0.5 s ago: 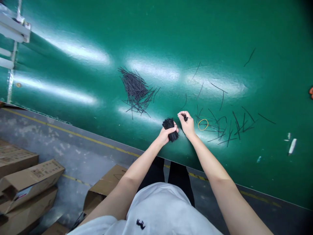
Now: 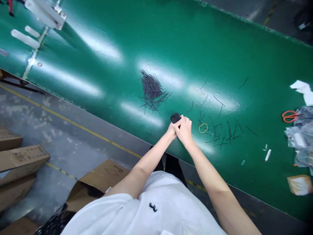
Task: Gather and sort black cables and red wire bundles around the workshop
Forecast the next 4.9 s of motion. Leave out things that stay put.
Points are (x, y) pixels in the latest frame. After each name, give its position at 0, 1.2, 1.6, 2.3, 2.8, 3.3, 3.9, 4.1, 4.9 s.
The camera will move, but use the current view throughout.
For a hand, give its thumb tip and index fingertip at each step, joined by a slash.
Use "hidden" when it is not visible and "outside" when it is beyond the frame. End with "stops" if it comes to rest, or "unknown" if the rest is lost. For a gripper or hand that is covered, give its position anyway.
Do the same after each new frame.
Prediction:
thick bundle of black twist ties: (176, 120) (184, 135) (181, 137) (183, 137) (177, 129) (157, 131) (167, 158) (172, 165) (180, 176)
yellow rubber band: (203, 128) (203, 128) (203, 128) (203, 128) (203, 128) (203, 128) (203, 129) (205, 132) (199, 160)
left hand: (183, 120)/(183, 119) (194, 136)/(191, 132) (190, 138)/(188, 131) (191, 136)/(189, 127) (185, 127)/(181, 123) (163, 128)/(160, 125) (175, 161)/(174, 152) (179, 176)/(179, 164) (189, 189)/(189, 172)
right hand: (173, 123)/(180, 116) (193, 125)/(189, 120) (214, 111)/(206, 114) (186, 124)/(182, 124) (185, 143)/(184, 146) (230, 146)/(230, 143) (201, 131)/(200, 132) (208, 134)/(209, 134) (201, 157)/(197, 151)

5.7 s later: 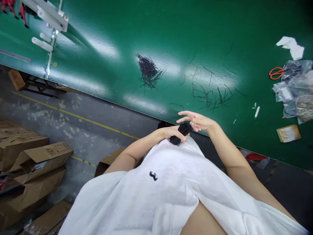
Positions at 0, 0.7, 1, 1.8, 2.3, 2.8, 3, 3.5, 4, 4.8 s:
thick bundle of black twist ties: (180, 133) (173, 128) (175, 131) (170, 136) (183, 134) (171, 140) (171, 141) (170, 138) (186, 140) (181, 132)
yellow rubber band: (184, 119) (179, 129) (178, 131) (179, 137) hidden hidden hidden (179, 136) (183, 146) hidden
left hand: (186, 140)/(188, 136) (180, 129)/(179, 128) (181, 134)/(181, 131) (178, 143)/(176, 135) (185, 140)/(183, 131) (177, 147)/(178, 142) (177, 149)/(178, 146) (179, 143)/(177, 139) (186, 146)/(183, 135) (187, 137)/(184, 130)
right hand: (190, 121)/(179, 115) (190, 136)/(181, 127) (192, 133)/(188, 133) (198, 128)/(188, 131) (176, 148)/(174, 140) (187, 152)/(185, 152) (190, 145)/(188, 148) (199, 129)/(190, 121) (193, 145)/(190, 120) (182, 150)/(173, 143)

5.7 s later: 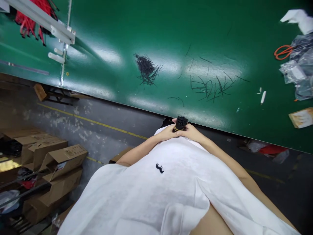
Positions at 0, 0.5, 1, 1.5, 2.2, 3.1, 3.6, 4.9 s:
thick bundle of black twist ties: (180, 125) (235, 111) (281, 95) (277, 95) stops
yellow rubber band: (176, 128) (235, 110) (281, 95) (278, 94) stops
loose black twist ties: (211, 86) (211, 86) (211, 86) (211, 86) (211, 86) (154, 64) (155, 71) (155, 71)
left hand: (183, 136)/(183, 129) (175, 122)/(175, 119) (172, 123)/(171, 119) (184, 110)/(178, 100) (176, 99)/(178, 92) (163, 78)/(163, 72) (182, 79)/(183, 72) unknown
right hand: (176, 133)/(174, 123) (227, 108)/(229, 110) (270, 100)/(284, 95) (229, 83)/(237, 77) (194, 58)/(196, 52) (186, 59)/(188, 53) (188, 52)/(188, 49) unknown

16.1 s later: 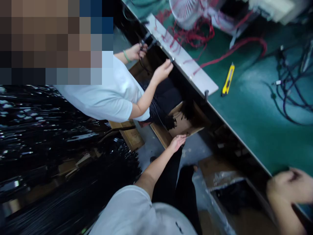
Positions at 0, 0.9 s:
left hand: (181, 134)/(183, 135) (167, 146)/(167, 148)
right hand: (285, 169)/(289, 159) (210, 148)/(203, 146)

